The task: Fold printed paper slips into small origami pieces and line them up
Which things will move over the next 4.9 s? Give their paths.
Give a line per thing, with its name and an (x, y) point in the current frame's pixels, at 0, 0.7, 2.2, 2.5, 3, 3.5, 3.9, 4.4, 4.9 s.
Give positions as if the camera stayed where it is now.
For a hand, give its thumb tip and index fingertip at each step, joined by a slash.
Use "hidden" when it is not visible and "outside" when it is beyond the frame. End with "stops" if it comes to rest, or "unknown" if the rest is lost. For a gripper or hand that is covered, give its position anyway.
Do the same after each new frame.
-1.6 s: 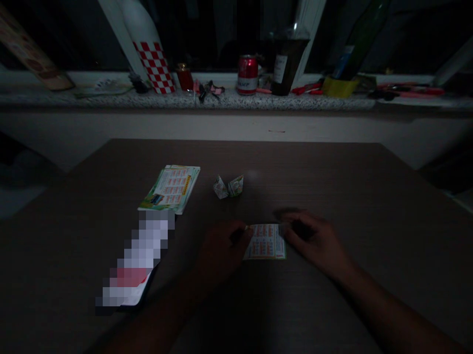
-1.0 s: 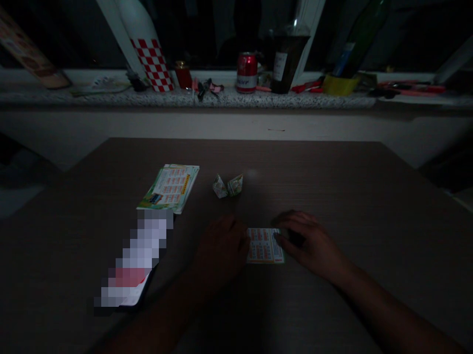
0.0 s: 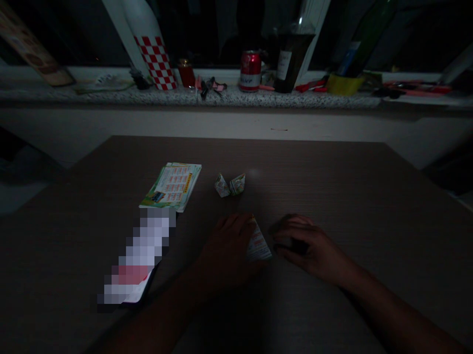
printed paper slip: (259, 244) (262, 236) (268, 258) (275, 255) (275, 255) (277, 249) stops
left hand: (263, 265)/(261, 227) (265, 246)/(266, 235) (272, 248)/(271, 241) (270, 247)/(268, 245) (268, 245)/(271, 245) (267, 246)/(271, 247) (265, 246)/(271, 247) (267, 249)/(276, 248) (264, 246)/(270, 245)
right hand: (280, 250)/(273, 241) (274, 251)/(269, 252) (282, 257)/(283, 260) (286, 251)/(286, 248) (287, 250)/(285, 242) (285, 249)/(280, 241) (286, 251)/(281, 246) (291, 253)/(284, 252) (290, 250)/(284, 248)

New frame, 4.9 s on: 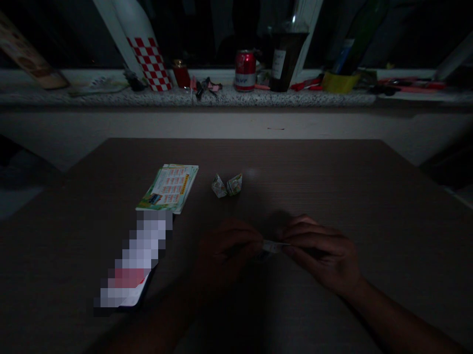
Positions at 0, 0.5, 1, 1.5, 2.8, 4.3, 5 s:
printed paper slip: (271, 248) (269, 248) (270, 244) (266, 239) (261, 240) (268, 236) (265, 235)
left hand: (260, 246)/(266, 245) (259, 243)/(264, 244) (258, 240)/(263, 243) (252, 233)/(256, 234) (250, 233)/(253, 236) (271, 261)/(263, 224) (243, 245)/(261, 238)
right hand: (286, 249)/(280, 248) (285, 248)/(278, 247) (283, 244)/(278, 244) (278, 241)/(274, 242) (278, 247)/(275, 250) (270, 247)/(261, 223) (277, 233)/(268, 231)

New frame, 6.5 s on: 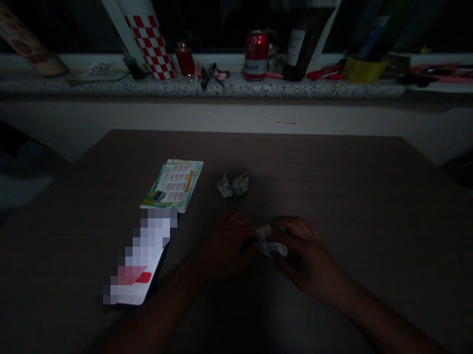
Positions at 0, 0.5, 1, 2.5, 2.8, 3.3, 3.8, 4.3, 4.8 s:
left hand: (260, 245)/(258, 246) (260, 238)/(259, 242) (261, 236)/(258, 239) (260, 236)/(253, 235) (259, 235)/(253, 235) (260, 235)/(253, 235) (259, 236)/(252, 236) (260, 237)/(252, 237) (250, 241)/(248, 240)

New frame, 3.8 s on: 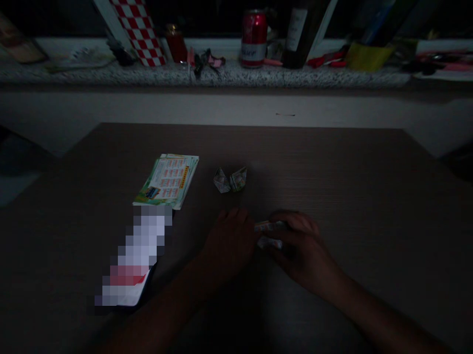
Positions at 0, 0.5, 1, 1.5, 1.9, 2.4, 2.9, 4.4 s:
printed paper slip: (268, 236) (268, 237) (266, 236) (266, 238) (268, 230) (277, 240) (280, 244) (272, 240)
left hand: (258, 233)/(251, 232) (258, 233)/(250, 234) (249, 238)/(246, 237) (238, 234)/(245, 234) (259, 241)/(260, 243) (271, 252)/(271, 257) (276, 255)/(271, 256) (274, 261)/(269, 218)
right hand: (268, 246)/(260, 235) (272, 249)/(261, 234) (272, 249)/(263, 234) (278, 254)/(262, 234) (281, 248)/(273, 251) (287, 261)/(282, 262) (285, 265)/(281, 268) (288, 231)/(284, 233)

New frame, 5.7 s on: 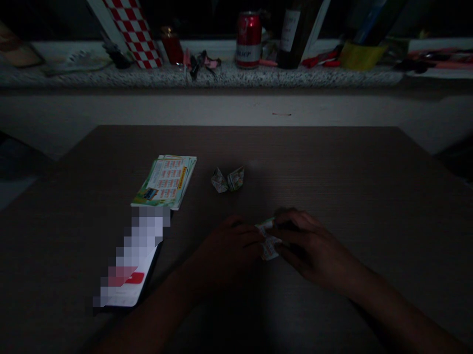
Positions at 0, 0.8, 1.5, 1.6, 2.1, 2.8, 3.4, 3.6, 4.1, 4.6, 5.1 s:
left hand: (258, 255)/(268, 255) (257, 258)/(260, 260) (262, 260)/(272, 252) (262, 262)/(273, 254) (262, 262)/(273, 253) (263, 261)/(268, 258) (255, 251)/(259, 253) (257, 247)/(258, 250) (260, 237)/(259, 242) stops
right hand: (280, 247)/(265, 237) (290, 224)/(281, 223) (276, 251)/(276, 248) (276, 249)/(275, 249) (285, 221)/(283, 226) (275, 249)/(268, 240) (279, 253)/(269, 241) (278, 254)/(269, 241) (279, 254)/(267, 240) (273, 251)/(267, 243) (274, 253)/(267, 240)

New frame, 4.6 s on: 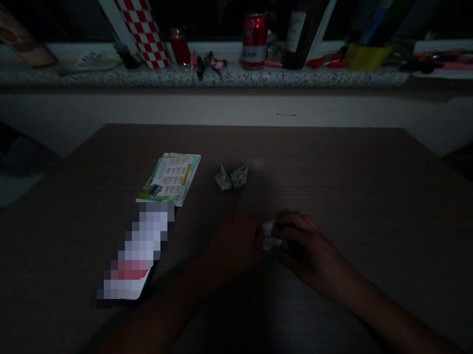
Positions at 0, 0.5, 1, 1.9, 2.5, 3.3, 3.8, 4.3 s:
printed paper slip: (271, 236) (271, 237) (270, 236) (270, 237) (270, 237) (264, 237) (268, 228) (277, 248)
left hand: (261, 233)/(260, 240) (262, 233)/(260, 238) (262, 234)/(260, 238) (262, 234)/(260, 238) (261, 234)/(260, 239) (241, 237)/(247, 234) (269, 249)/(270, 248) (271, 251)/(271, 251)
right hand: (276, 249)/(270, 240) (278, 251)/(270, 237) (276, 252)/(265, 241) (276, 249)/(267, 243) (274, 250)/(265, 243) (277, 253)/(266, 239) (277, 247)/(269, 248) (281, 249)/(278, 254)

